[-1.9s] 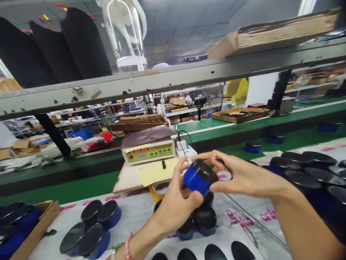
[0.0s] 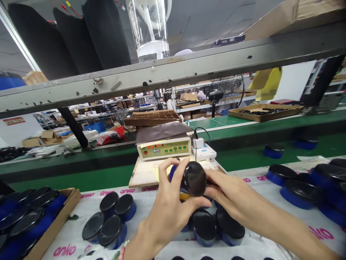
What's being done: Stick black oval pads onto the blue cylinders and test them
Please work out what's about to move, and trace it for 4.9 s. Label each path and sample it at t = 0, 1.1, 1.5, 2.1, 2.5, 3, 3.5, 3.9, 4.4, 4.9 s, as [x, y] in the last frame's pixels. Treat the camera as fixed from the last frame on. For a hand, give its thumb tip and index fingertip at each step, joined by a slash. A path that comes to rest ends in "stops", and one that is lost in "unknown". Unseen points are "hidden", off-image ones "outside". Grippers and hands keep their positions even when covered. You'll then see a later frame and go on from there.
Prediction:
blue cylinder with black top: [189, 178] [173, 173] [271, 229] [265, 228] [260, 227] stops
blue cylinder with black top: [181, 215] [181, 215] [181, 215] [181, 215] [181, 215] [181, 215] [181, 215] [181, 215] [183, 216] [199, 220]
blue cylinder with black top: [204, 227] [204, 227] [204, 227] [206, 227] [195, 213] [207, 220] [204, 224] [200, 228] [204, 220] [221, 221]
blue cylinder with black top: [230, 227] [230, 227] [229, 227] [226, 226] [226, 222] [230, 206] [198, 215] [148, 219] [135, 222] [135, 222]
black test cable: [196, 154] [216, 139] [223, 143] [207, 168] [206, 170] [204, 169] [189, 172] [188, 173] [208, 170] [206, 170]
left hand: [208, 199]/[188, 158] [187, 179]/[172, 154] outside/[280, 213] [220, 258]/[210, 210] [209, 233]/[196, 194] [235, 255]/[208, 197] [219, 242]/[195, 187] [150, 231]/[146, 204] [189, 230]/[188, 199] [207, 239]/[205, 205]
right hand: [206, 184]/[204, 189] [282, 147]/[272, 143] [271, 152]/[266, 155] [226, 225]/[221, 216] [227, 232]/[218, 217] [237, 211]/[228, 188] [199, 208]/[202, 207] [211, 175]/[231, 177] [205, 224]/[201, 213] [223, 187]/[224, 184]

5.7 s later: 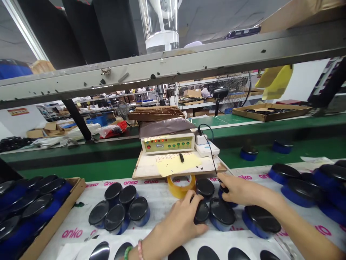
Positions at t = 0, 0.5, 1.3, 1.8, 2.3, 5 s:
blue cylinder with black top: [261, 221] [261, 221] [261, 221] [261, 221] [261, 221] [246, 211]
blue cylinder with black top: [228, 195] [228, 190] [228, 192] [227, 183] [226, 194] [226, 194]
black test cable: [213, 159] [212, 160] [212, 161] [207, 162] [208, 164] [228, 168]
left hand: [208, 230]/[206, 199] [206, 229]/[205, 199] [207, 228]/[205, 199] [206, 228]/[205, 199] [205, 226]/[204, 198] [212, 236]/[214, 225]
right hand: [227, 194]/[223, 189] [225, 187]/[224, 184] [224, 191]/[227, 188] [228, 182]/[230, 180] [222, 176]/[225, 173] [238, 204]/[244, 210]

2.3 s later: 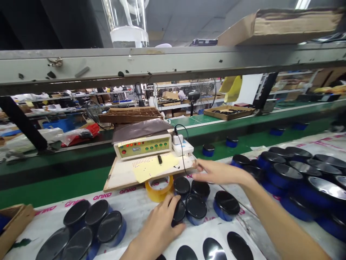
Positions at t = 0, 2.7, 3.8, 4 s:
blue cylinder with black top: [226, 205] [215, 200] [222, 201] [222, 201]
blue cylinder with black top: [178, 212] [171, 214] [176, 211] [176, 212]
black test cable: [184, 162] [201, 164] [202, 166] [201, 167]
left hand: [182, 225]/[181, 197] [185, 237]/[187, 225] [186, 228]/[185, 201] [185, 228]/[182, 198]
right hand: [195, 172]/[198, 169] [210, 196]/[214, 201] [194, 217]/[194, 211] [198, 219]/[199, 215]

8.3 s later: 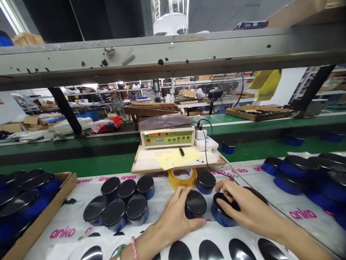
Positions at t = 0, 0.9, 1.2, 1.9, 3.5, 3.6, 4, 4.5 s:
blue cylinder with black top: [228, 147] [228, 147] [223, 144] [310, 196] hidden hidden hidden hidden
left hand: [205, 225]/[196, 189] [203, 224]/[195, 190] [198, 222]/[193, 190] [200, 219]/[193, 189] outside/[144, 246] outside/[139, 246] outside/[137, 245] [134, 238]/[129, 218]
right hand: [221, 198]/[222, 196] [212, 121]/[216, 117] [219, 141]/[221, 138] [297, 188]/[300, 190] outside unknown

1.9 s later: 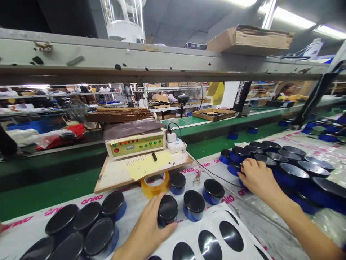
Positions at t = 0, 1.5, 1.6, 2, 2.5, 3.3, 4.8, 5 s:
black oval pad: hidden hidden hidden hidden [119, 246] [93, 201] [96, 239] [97, 239]
left hand: [172, 222]/[165, 193] outside outside outside outside/[87, 254] [104, 244]/[91, 227] [111, 254]/[95, 228] [111, 253]/[95, 228]
right hand: [239, 171]/[241, 172] outside unknown

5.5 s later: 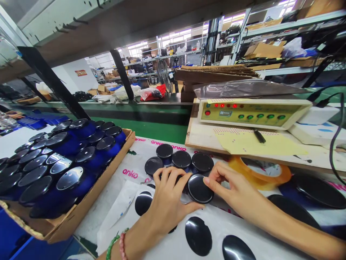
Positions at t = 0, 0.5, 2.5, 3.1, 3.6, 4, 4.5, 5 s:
blue cylinder with black top: [202, 164] [202, 164] [201, 166] [208, 168] [208, 169] [208, 168] [208, 166] [211, 162]
black oval pad: hidden hidden [257, 178] [210, 165] [210, 166] [210, 166] [210, 164] [211, 160]
left hand: [202, 205]/[193, 177] [203, 204]/[193, 177] [210, 180]/[197, 158] [214, 179]/[206, 153] [214, 179]/[208, 156] [215, 181]/[208, 156] [213, 176]/[214, 154] [220, 173]/[222, 157]
right hand: [205, 176]/[213, 185] [207, 177]/[214, 187] [266, 162]/[270, 173] [217, 157]/[222, 165] [217, 158]/[222, 165] [216, 158]/[221, 167] [218, 160]/[224, 163] [318, 202]/[295, 178]

